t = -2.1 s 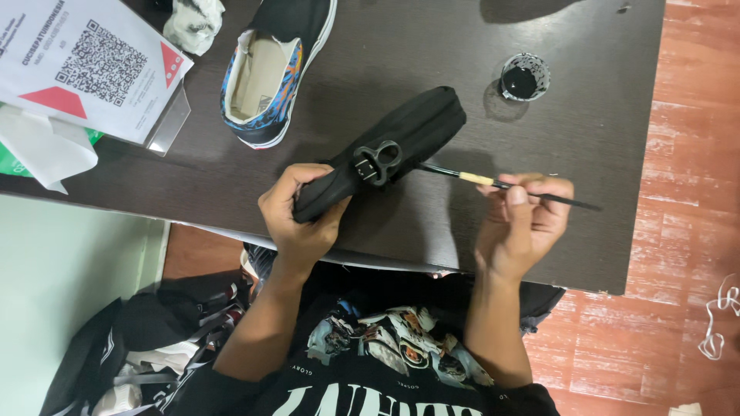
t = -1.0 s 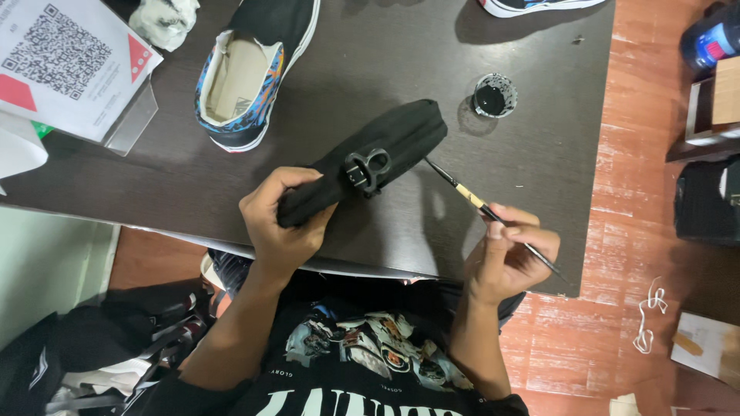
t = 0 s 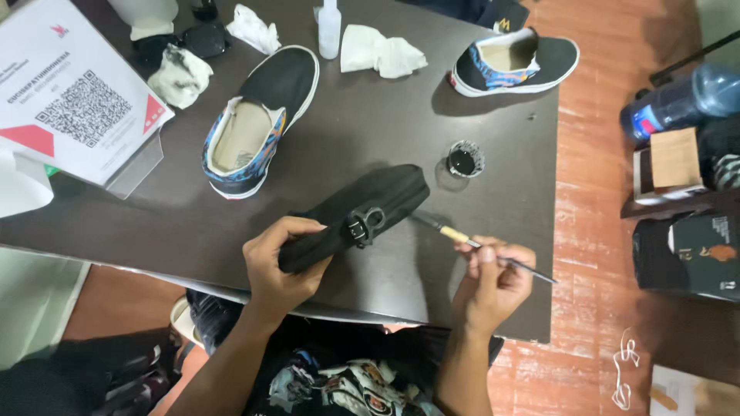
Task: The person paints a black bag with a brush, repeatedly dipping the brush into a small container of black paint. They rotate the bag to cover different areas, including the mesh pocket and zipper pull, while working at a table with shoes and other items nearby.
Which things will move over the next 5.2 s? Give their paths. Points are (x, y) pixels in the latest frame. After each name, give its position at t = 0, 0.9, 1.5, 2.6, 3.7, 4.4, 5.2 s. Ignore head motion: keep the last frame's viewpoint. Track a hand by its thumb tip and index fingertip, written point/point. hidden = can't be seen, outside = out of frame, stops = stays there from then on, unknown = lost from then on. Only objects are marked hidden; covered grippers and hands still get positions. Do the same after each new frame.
black paintbrush with tan band: (482, 247) (485, 246) (488, 246) (495, 269) (497, 272) (496, 283) (491, 253)
left hand: (335, 241)/(320, 235) (334, 243)/(322, 239) (334, 243)/(321, 236) (342, 248)/(329, 243) (342, 255)/(334, 250) (342, 256)/(331, 251) (338, 250)/(330, 248)
right hand: (489, 248)/(501, 254) (494, 247)/(503, 251) (500, 248)/(507, 253) (489, 262)/(500, 275) (488, 266)/(497, 280) (496, 282)/(511, 295) (495, 251)/(506, 256)

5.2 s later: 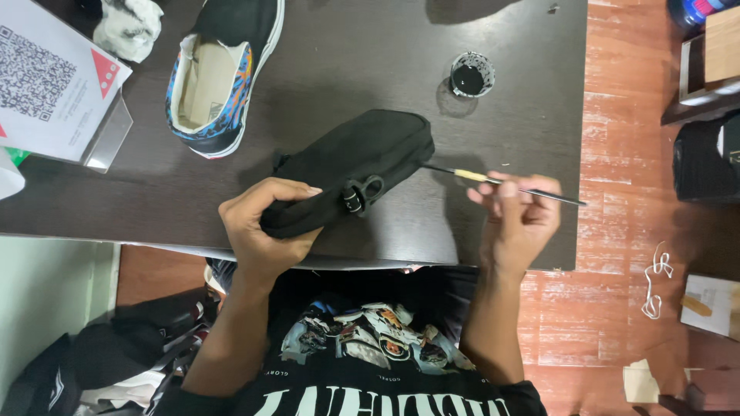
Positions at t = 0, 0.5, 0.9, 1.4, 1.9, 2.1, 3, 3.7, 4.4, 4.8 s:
black paintbrush with tan band: (503, 184) (541, 88) (534, 93) (549, 91) (573, 131) (529, 173) (503, 181) (491, 225) (515, 184) (512, 191)
right hand: (508, 181)/(521, 185) (530, 81)/(540, 87) (520, 88)/(528, 92) (546, 83)/(557, 88) (586, 131)/(595, 142) (541, 172)/(550, 178) (505, 176)/(519, 181) (474, 214)/(488, 231) (516, 176)/(526, 187) (506, 184)/(518, 197)

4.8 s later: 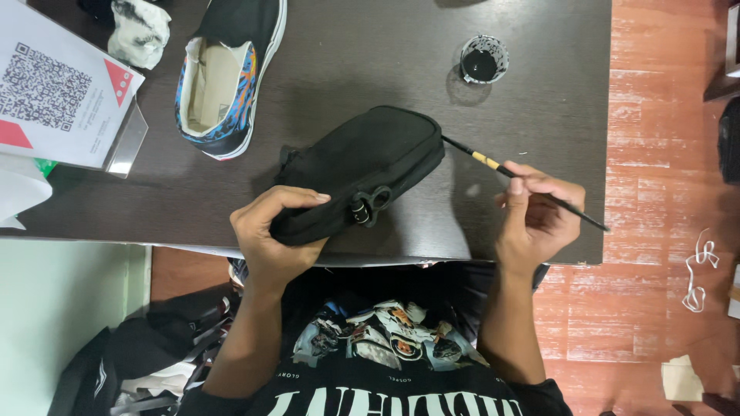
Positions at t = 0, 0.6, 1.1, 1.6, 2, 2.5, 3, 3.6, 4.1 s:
small black bag: (360, 172) (358, 174) (360, 174) (362, 173) (366, 175) (334, 133) (244, 54) (266, 84) (345, 142)
black paintbrush with tan band: (524, 183) (536, 182) (506, 227) (508, 204) (521, 191) (524, 189) (533, 192) (526, 194) (592, 205)
left hand: (335, 210)/(325, 208) (333, 211)/(325, 209) (335, 210)/(325, 211) (339, 212)/(327, 211) (341, 210)/(332, 211) (277, 106)/(298, 97) outside outside (288, 122)/(294, 105)
right hand: (517, 176)/(531, 189) (516, 174)/(529, 182) (507, 228)/(525, 232) (506, 200)/(521, 204) (516, 186)/(527, 189) (543, 196)/(554, 200) (547, 192)/(557, 199) (539, 193)/(550, 200) (592, 221)/(593, 213)

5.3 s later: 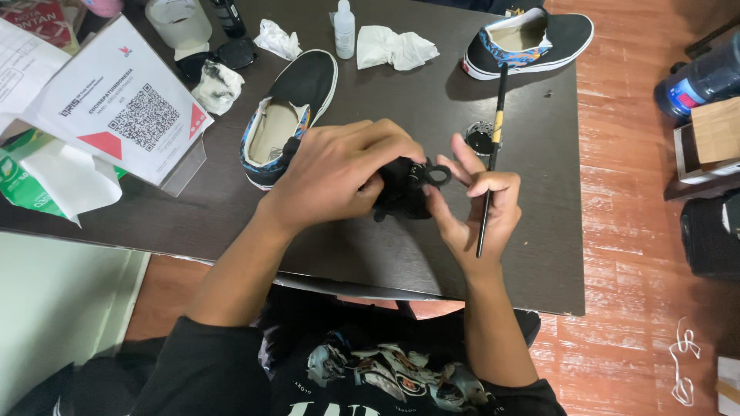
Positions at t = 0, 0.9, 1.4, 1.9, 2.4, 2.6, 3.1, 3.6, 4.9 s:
small black bag: (399, 187) (378, 197) (373, 197) (391, 191) (396, 193) (393, 199) (396, 213) (398, 211) (402, 212)
black paintbrush with tan band: (491, 162) (561, 152) (538, 150) (523, 152) (541, 152) (563, 173) (506, 278) (497, 276) (513, 260)
left hand: (361, 171)/(412, 160) (348, 194)/(352, 195) (327, 215)/(330, 234) (356, 200)/(337, 231) (363, 211)/(341, 230) (364, 228)/(340, 241) (371, 253)/(355, 268) (372, 250)/(355, 269) (374, 248)/(360, 268)
right hand: (430, 190)/(474, 196) (580, 150)/(558, 152) (531, 146)/(539, 151) (517, 148)/(521, 151) (537, 146)/(548, 153) (566, 173)/(580, 186) (510, 281)/(533, 283) (495, 277)/(521, 281) (512, 256)/(530, 266)

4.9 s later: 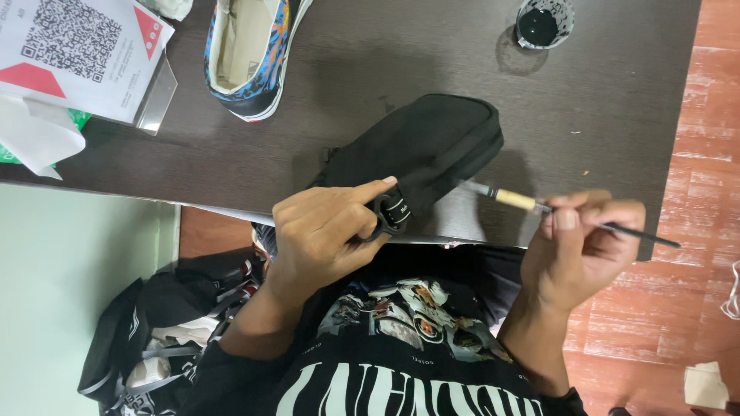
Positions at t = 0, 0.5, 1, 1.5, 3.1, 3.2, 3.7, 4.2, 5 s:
small black bag: (412, 158) (414, 158) (417, 157) (419, 153) (422, 99) (432, 98) (447, 123) (428, 145) (437, 146)
black paintbrush with tan band: (567, 213) (556, 210) (564, 244) (550, 223) (649, 19) (634, 23) (626, 33) (595, 96) (534, 217)
left hand: (375, 207)/(354, 240) (379, 213)/(356, 241) (378, 210)/(358, 241) (384, 196)/(357, 228) (385, 95)/(323, 91) (376, 68)/(340, 81) (398, 125)/(368, 146) (350, 169)/(351, 211) (356, 170)/(353, 221)
right hand: (567, 207)/(591, 220) (561, 206)/(585, 216) (570, 235)/(594, 250) (559, 215)/(578, 230) (633, 7)/(645, 12) (616, 15)/(626, 19) (612, 18)/(628, 24) unknown

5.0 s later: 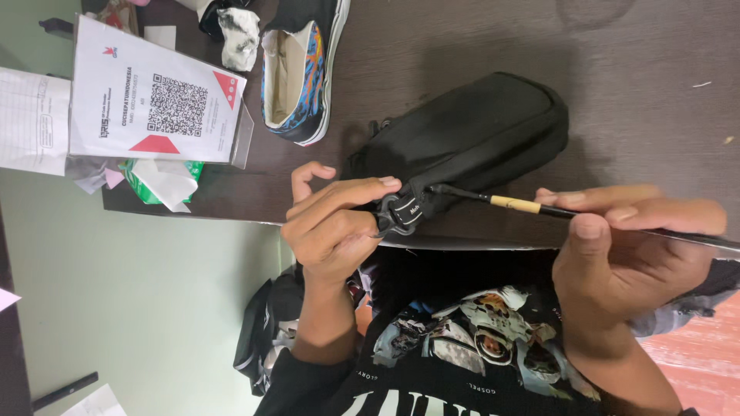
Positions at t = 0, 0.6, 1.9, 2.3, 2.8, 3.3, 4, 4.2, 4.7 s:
small black bag: (453, 146) (455, 146) (451, 149) (453, 148) (454, 150) (453, 150) (428, 165) (436, 139) (503, 38)
black paintbrush with tan band: (590, 217) (593, 221) (609, 222) (600, 230) (618, 221) (633, 220) (728, 168) outside outside
left hand: (367, 185)/(367, 236) (368, 187)/(369, 237) (365, 190)/(370, 237) (374, 188)/(372, 236) (366, 192)/(374, 239) (358, 200)/(371, 238) (366, 196)/(368, 230) (358, 164)/(366, 181) (448, 21)/outside
right hand: (581, 218)/(621, 219) (592, 220)/(632, 224) (595, 218)/(645, 235) (581, 227)/(623, 248) (600, 222)/(638, 239) (612, 212)/(647, 223) outside outside outside

